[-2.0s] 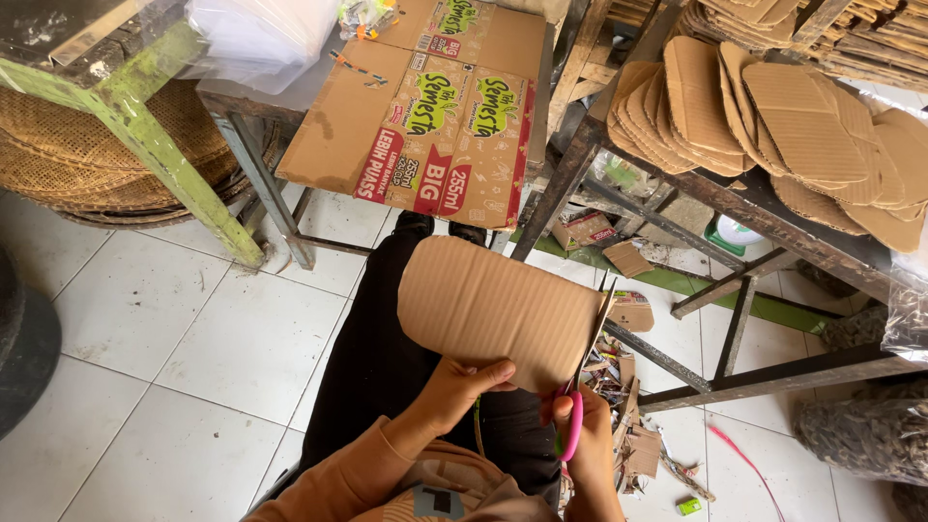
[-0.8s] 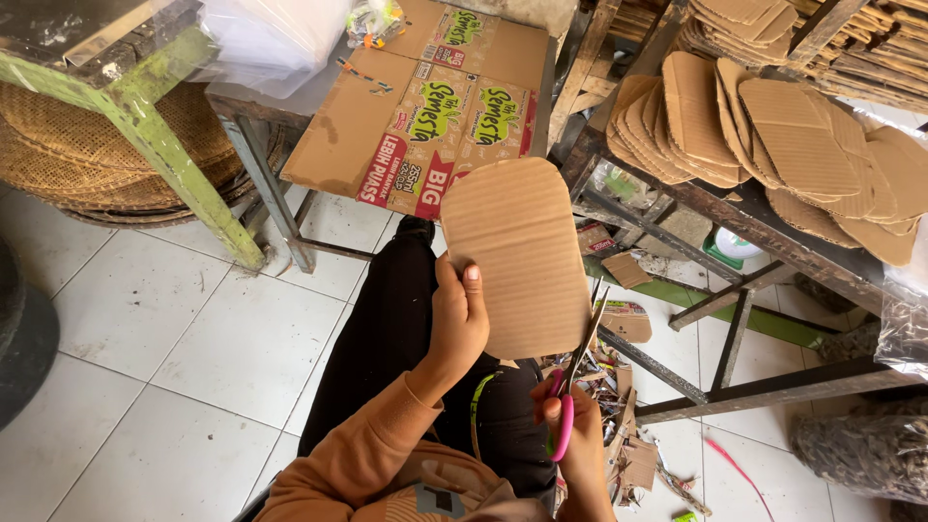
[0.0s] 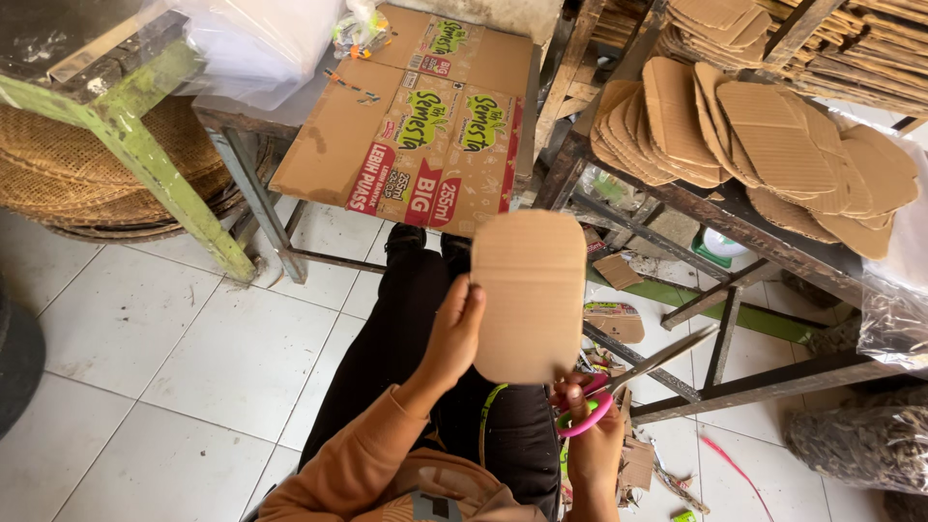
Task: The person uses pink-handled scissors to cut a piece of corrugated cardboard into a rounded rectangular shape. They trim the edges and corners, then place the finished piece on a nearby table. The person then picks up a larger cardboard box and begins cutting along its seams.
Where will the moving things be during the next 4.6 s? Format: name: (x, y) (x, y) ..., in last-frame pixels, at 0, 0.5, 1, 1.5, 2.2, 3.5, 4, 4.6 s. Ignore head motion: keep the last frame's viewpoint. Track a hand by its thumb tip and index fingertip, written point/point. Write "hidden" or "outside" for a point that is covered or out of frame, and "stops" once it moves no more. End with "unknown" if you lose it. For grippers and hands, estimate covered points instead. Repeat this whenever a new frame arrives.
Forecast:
pink-handled scissors: (609, 389) (890, 220) (803, 362) (565, 412) (670, 412) (521, 262) (616, 263) (511, 278)
rounded rectangular cardboard piece: (528, 296) (789, 150) (738, 131) stops
flattened Teh Semesta cardboard box: (415, 119) (415, 119) (415, 119) (415, 119) (415, 119) (419, 109) (465, 86) (431, 91)
left hand: (481, 291)/(494, 290) (472, 458)/(470, 401) (580, 398)/(585, 390) (484, 403)/(488, 395) (492, 388)/(494, 385) (403, 116)/(391, 83) (399, 81)/(379, 72) (342, 224)/(301, 226)
right hand: (573, 387)/(567, 382) (858, 203)/(852, 204) (772, 337)/(761, 342) (555, 430)/(563, 416) (631, 414)/(647, 405) (502, 275)/(500, 278) (565, 281)/(584, 269) (487, 286)/(494, 269)

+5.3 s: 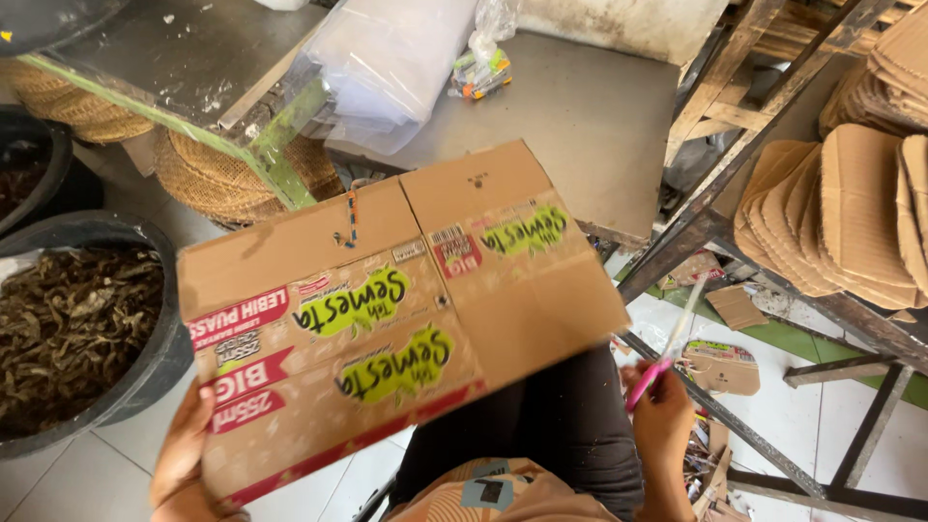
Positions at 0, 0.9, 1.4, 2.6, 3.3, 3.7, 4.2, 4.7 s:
pink-handled scissors: (666, 360) (704, 477) (731, 508) outside outside (578, 513) (587, 476) (585, 479)
flattened Teh Semesta cardboard box: (399, 316) (491, 372) (526, 377) (526, 452) (538, 430) (541, 433) (564, 397) (569, 400)
left hand: (206, 387)/(225, 362) (298, 333)/(302, 339) outside outside outside/(553, 516) outside (535, 415)/(520, 366) (536, 414)/(523, 367)
right hand: (630, 372)/(635, 371) (687, 489)/(691, 482) (698, 516)/(709, 517) outside outside (583, 509)/outside (597, 485)/(564, 486) (589, 488)/(560, 486)

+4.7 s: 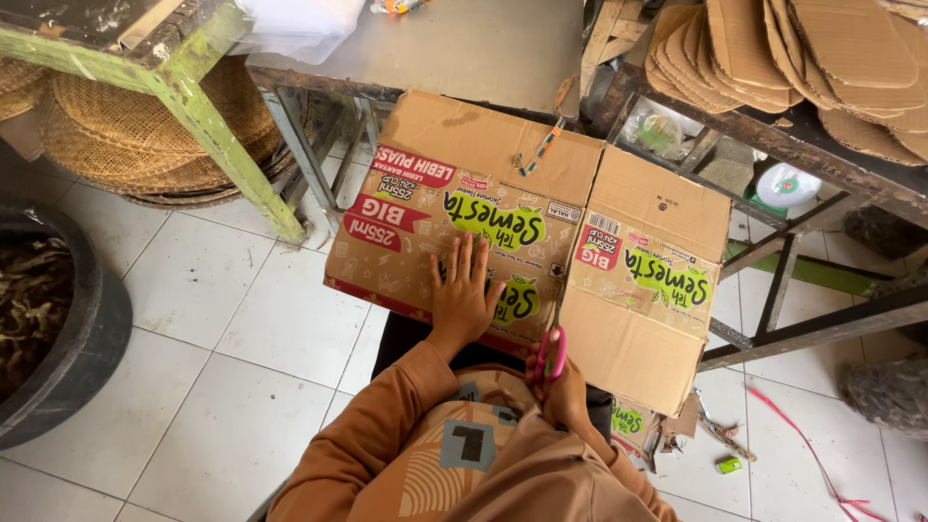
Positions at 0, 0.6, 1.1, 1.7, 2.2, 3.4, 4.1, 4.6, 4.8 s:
pink-handled scissors: (554, 334) (557, 324) (576, 303) (571, 299) (579, 298) (597, 337) (594, 306) (589, 300) (589, 280)
flattened Teh Semesta cardboard box: (529, 239) (526, 234) (523, 232) (526, 229) (528, 228) (517, 269) (511, 270) stops
left hand: (501, 281)/(482, 239) (504, 284)/(482, 239) (515, 345)/(529, 282) (519, 344)/(534, 292) (524, 334)/(537, 293) (528, 347)/(542, 317) stops
right hand: (559, 336)/(534, 349) (564, 325)/(536, 345) (600, 300)/(567, 328) (591, 302)/(558, 328) (603, 300)/(570, 327) (599, 325)/(564, 344) (593, 295)/(552, 297) (588, 287)/(560, 293) (586, 268)/(553, 270)

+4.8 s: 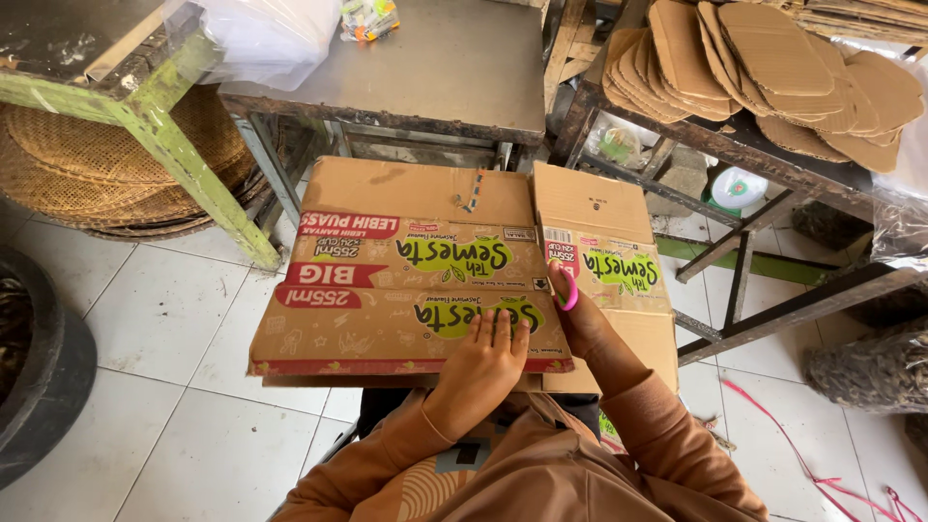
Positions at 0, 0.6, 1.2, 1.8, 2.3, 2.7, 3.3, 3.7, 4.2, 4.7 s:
pink-handled scissors: (560, 276) (491, 254) (498, 299) (311, 337) (252, 358) (234, 351) (264, 324) (268, 335) (270, 311) (271, 287)
flattened Teh Semesta cardboard box: (478, 268) (434, 264) (367, 258) (266, 273) (184, 304) (191, 304) (240, 255) (268, 259) (264, 258) (271, 244)
left hand: (509, 350)/(518, 318) (443, 324)/(451, 294) (104, 326)/(105, 311) outside outside outside outside outside outside outside
right hand: (556, 264)/(525, 269) (492, 252)/(469, 267) (498, 311)/(489, 321) (340, 316)/(301, 398) (289, 323)/(256, 435) (269, 319)/(226, 419) (280, 316)/(199, 365) (261, 334)/(233, 377) (270, 310)/(245, 320) (260, 275)/(241, 286)

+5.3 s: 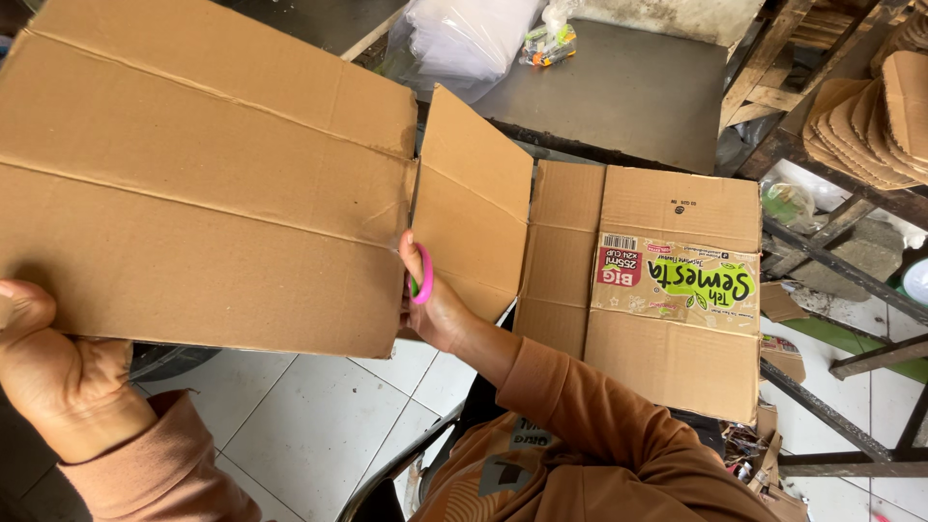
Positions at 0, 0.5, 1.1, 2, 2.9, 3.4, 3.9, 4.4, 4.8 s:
pink-handled scissors: (416, 258) (415, 250) (414, 230) (771, 378) (781, 431) (778, 404) (799, 433) (754, 449) (752, 437)
flattened Teh Semesta cardboard box: (471, 225) (470, 222) (469, 232) (481, 273) stops
plain brown creased cardboard panel: hidden hidden hidden (435, 141) (604, 292) (651, 260) (639, 278) stops
left hand: (12, 276)/(36, 261) (56, 289)/(41, 279) (9, 297)/(42, 275) (322, 211)/(324, 188) (499, 318)/(485, 280) (529, 260)/(507, 224) (875, 274)/(900, 248) outside outside
right hand: (418, 242)/(386, 265) (411, 231)/(400, 266) (410, 204)/(395, 236) (774, 387)/(715, 375) (736, 421)/(737, 430) (733, 399)/(761, 416) (751, 415)/(767, 428) (722, 428)/(744, 435) (718, 428)/(747, 430)

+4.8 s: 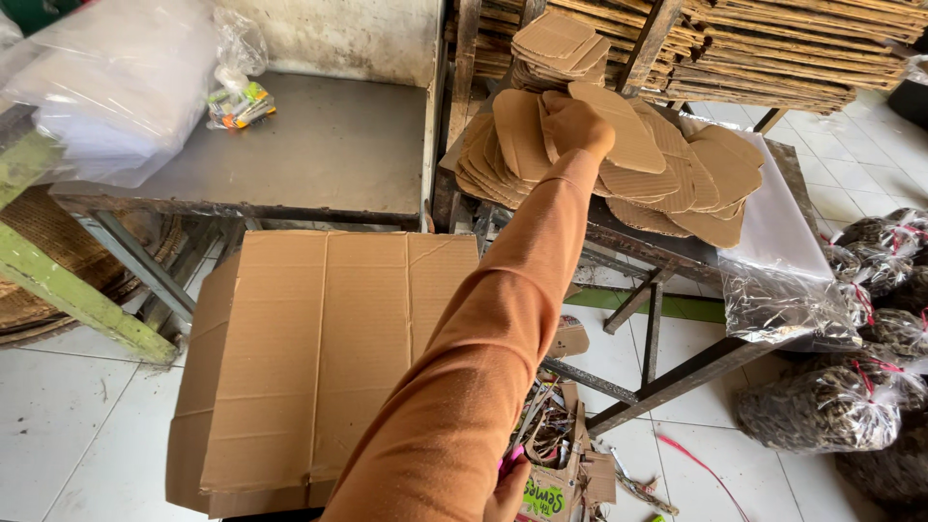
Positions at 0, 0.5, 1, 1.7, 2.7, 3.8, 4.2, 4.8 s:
pink-handled scissors: (516, 447) (569, 473) (519, 415) (498, 378) (517, 400) (541, 394) (485, 402) (471, 457)
rounded rectangular cardboard piece: (619, 128) (606, 247) (449, 421) (427, 392) (434, 395) (389, 395) (332, 393) (305, 422)
plain brown creased cardboard panel: (334, 355) (334, 355) (334, 355) (335, 344) (336, 352) (316, 329) (301, 307) (306, 322)
left hand: (596, 116)/(548, 103) (537, 267)/(539, 243) (434, 438)/(420, 410) (407, 463)/(403, 446) (400, 431)/(413, 439) (358, 421)/(361, 414) (293, 394)/(298, 381) (278, 425)/(262, 379)
right hand: (489, 450)/(512, 441) (543, 458)/(544, 466) (495, 429)/(521, 424) (477, 407)/(507, 386) (497, 410)/(511, 401) (530, 412)/(519, 398) (458, 414)/(474, 396) (486, 459)/(456, 478)

